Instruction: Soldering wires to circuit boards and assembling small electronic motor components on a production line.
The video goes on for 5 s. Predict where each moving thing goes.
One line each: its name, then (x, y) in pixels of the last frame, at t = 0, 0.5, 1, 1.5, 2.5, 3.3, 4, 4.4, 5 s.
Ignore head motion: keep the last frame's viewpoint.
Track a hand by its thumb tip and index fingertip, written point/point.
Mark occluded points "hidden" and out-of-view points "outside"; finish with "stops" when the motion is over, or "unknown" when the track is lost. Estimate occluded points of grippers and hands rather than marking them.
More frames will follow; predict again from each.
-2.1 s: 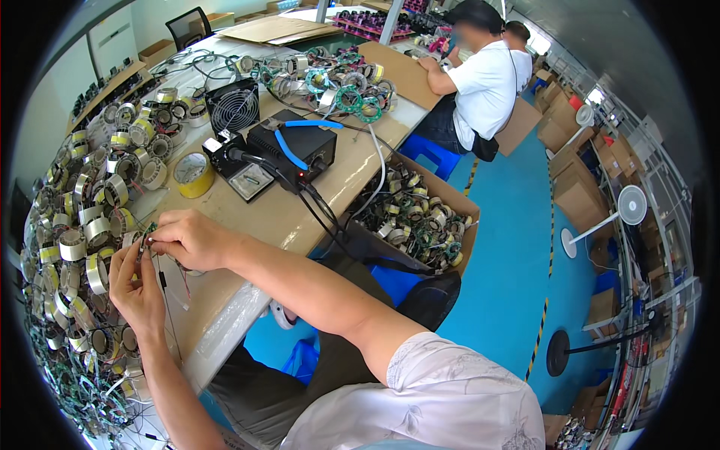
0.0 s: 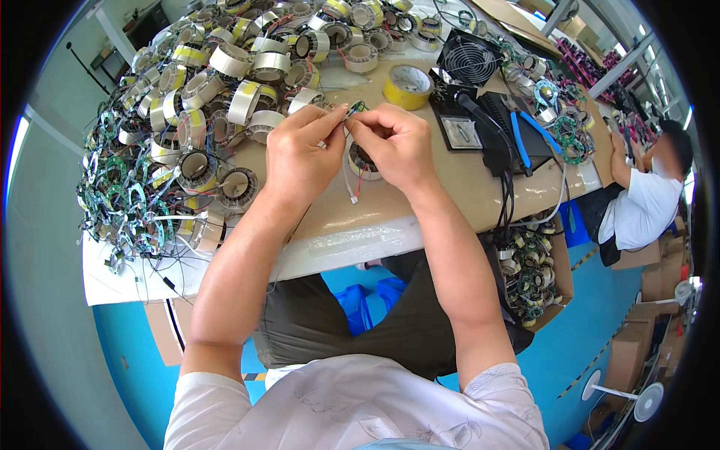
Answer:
green ring circuit board with wires: (356, 109) (356, 109) (355, 109) (356, 110) (334, 98) (354, 105) (363, 106) stops
left hand: (341, 123)/(348, 106) (337, 126)/(342, 104) (339, 126)/(344, 105) (341, 126)/(346, 108) (318, 109)/(316, 101) (339, 119)/(343, 103) (342, 115)/(347, 101) stops
right hand: (353, 125)/(354, 121) (353, 127)/(358, 122) (352, 127)/(357, 122) (352, 128)/(357, 123) (362, 161)/(361, 151) (367, 130)/(365, 132) (359, 123)/(360, 118) stops

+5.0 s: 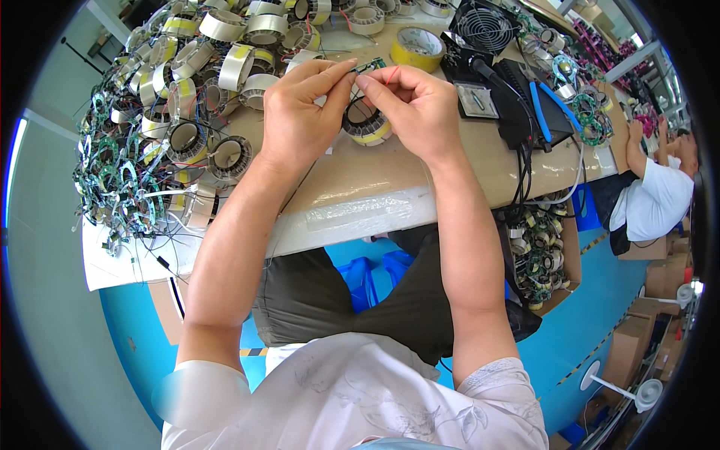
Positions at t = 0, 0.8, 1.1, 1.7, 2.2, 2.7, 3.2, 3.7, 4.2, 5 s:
green ring circuit board with wires: (370, 66) (363, 70) (367, 68) (361, 66) (368, 68) (369, 66) (364, 54) (380, 81) (375, 85) (373, 85)
left hand: (343, 78)/(351, 59) (349, 73)/(347, 70) (348, 74)/(348, 71) (347, 72)/(347, 69) (352, 74)/(352, 68) (352, 75)/(352, 67) (358, 77)/(358, 66) (369, 102)/(376, 90) (372, 109)/(380, 88) (349, 88)/(344, 88)
right hand: (363, 83)/(364, 81) (372, 74)/(373, 73) (373, 79)/(376, 80) (370, 72)/(376, 69) (373, 75)/(379, 74) (371, 74)/(380, 75) (380, 72)/(386, 72) (407, 63)/(407, 68) (395, 78)/(390, 73) unknown

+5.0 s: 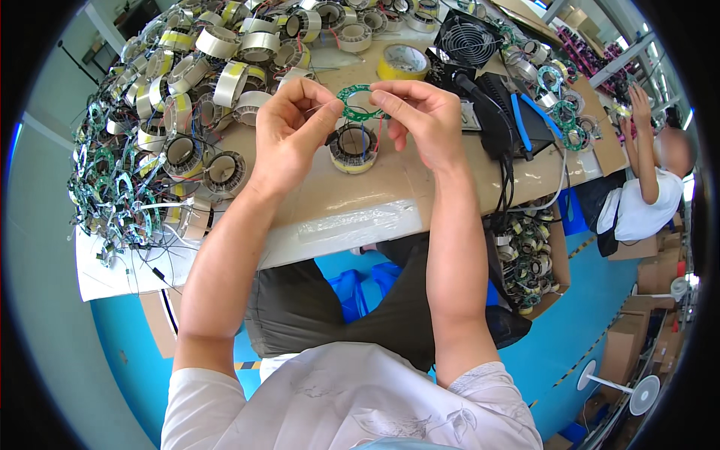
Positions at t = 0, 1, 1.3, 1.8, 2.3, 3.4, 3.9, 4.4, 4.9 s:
black soldering iron: (475, 93) (477, 94) (487, 98) (458, 152) (449, 164) (448, 165) (459, 160) (438, 121) (413, 116)
left hand: (337, 106)/(333, 106) (348, 112)/(347, 110) (344, 113)/(341, 111) (344, 115)/(342, 114) unknown

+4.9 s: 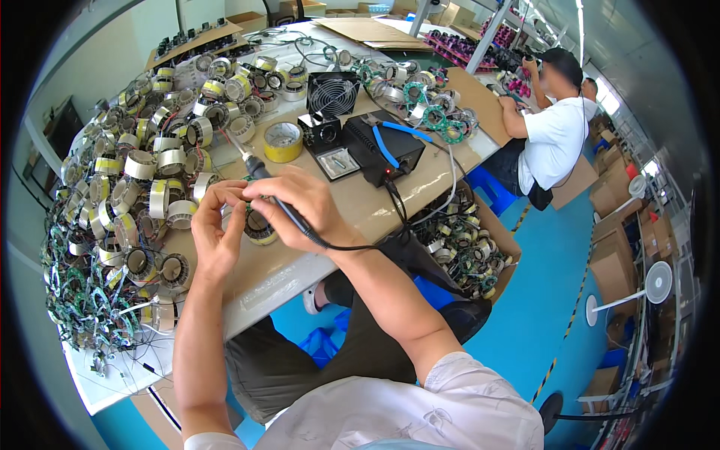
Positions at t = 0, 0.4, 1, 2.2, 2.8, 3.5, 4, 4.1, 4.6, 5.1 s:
black soldering iron: (273, 193) (269, 194) (323, 188) (327, 204) (327, 203) (327, 203) (330, 201) (332, 199) (363, 157) (333, 142)
right hand: (264, 198)/(256, 186) (264, 197)/(254, 187) (335, 192)/(330, 170) (348, 195)/(332, 186) (345, 195)/(332, 187) (345, 195)/(331, 188) (350, 194)/(333, 185) (351, 193)/(335, 184) (352, 146)/(356, 143) (266, 225)/(273, 206)

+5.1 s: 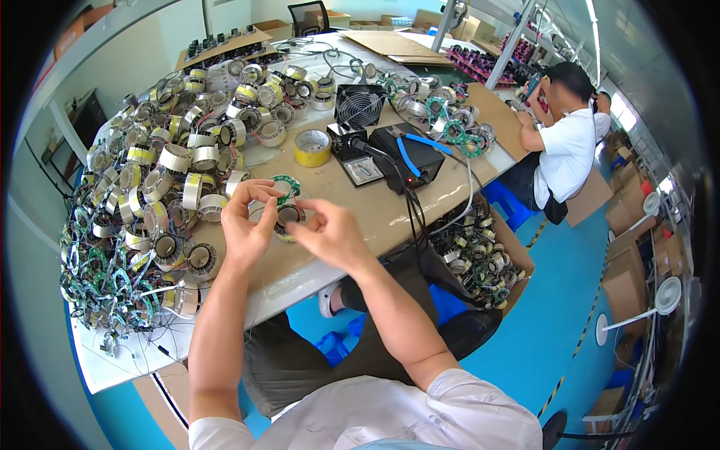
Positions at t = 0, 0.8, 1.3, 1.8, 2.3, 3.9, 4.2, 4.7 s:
green ring circuit board with wires: (283, 188) (445, 53) hidden hidden hidden hidden hidden hidden
motor stator with yellow tape: (289, 220) (440, 88) hidden hidden hidden hidden hidden hidden
silver motor stator ring: (270, 133) (270, 133) (270, 133) (274, 131) (276, 210) (280, 215) (291, 207) (299, 206)
green ring circuit board with wires: hidden hidden hidden hidden hidden (31, 195) (70, 152) (270, 175)
left hand: (271, 201)/(269, 202) (269, 188)/(265, 192) (286, 216)/(297, 209) (285, 219)/(293, 211) (240, 218)/(259, 207) (47, 196)/(44, 193) (67, 167)/(61, 144) (249, 186)/(250, 163)
right hand: (294, 222)/(301, 205) (452, 71)/(457, 61) (292, 139)/(289, 137) (284, 137)/(290, 124) (290, 187)/(284, 189) (284, 185)/(291, 190) (288, 216)/(287, 182) (300, 216)/(287, 189)

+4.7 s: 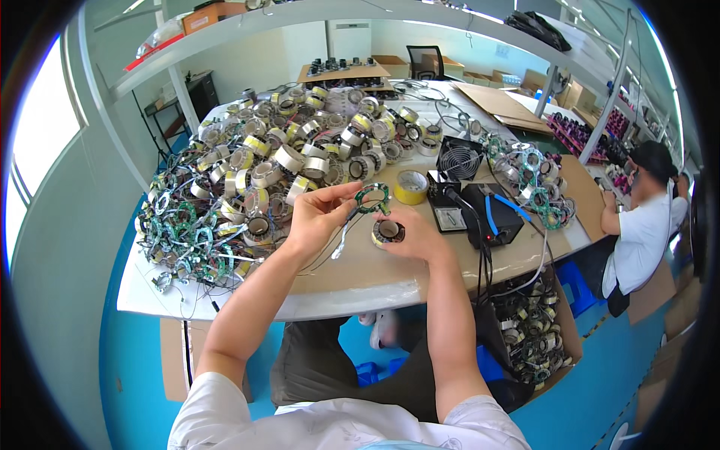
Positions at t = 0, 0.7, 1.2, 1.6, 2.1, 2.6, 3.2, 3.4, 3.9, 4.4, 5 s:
green ring circuit board with wires: (372, 198) (379, 212) (378, 226) (355, 209) (368, 210) (370, 207) (371, 206) (374, 204) (379, 204) stops
left hand: (352, 201)/(358, 183) (360, 215)/(365, 201) (372, 235)/(373, 218) (352, 211)/(352, 197) (361, 213)/(362, 200) (360, 212)/(365, 199) (360, 215)/(366, 198) (362, 216)/(369, 197) (365, 217)/(373, 198) (366, 218)/(372, 200) (369, 219)/(375, 204)
right hand: (386, 243)/(382, 216) (386, 219)/(383, 212) (378, 232)/(372, 221) (392, 209)/(399, 182) (384, 215)/(382, 208) (372, 219)/(372, 210) (372, 214)/(375, 210) (374, 215)/(375, 213) (375, 215)/(377, 214) stops

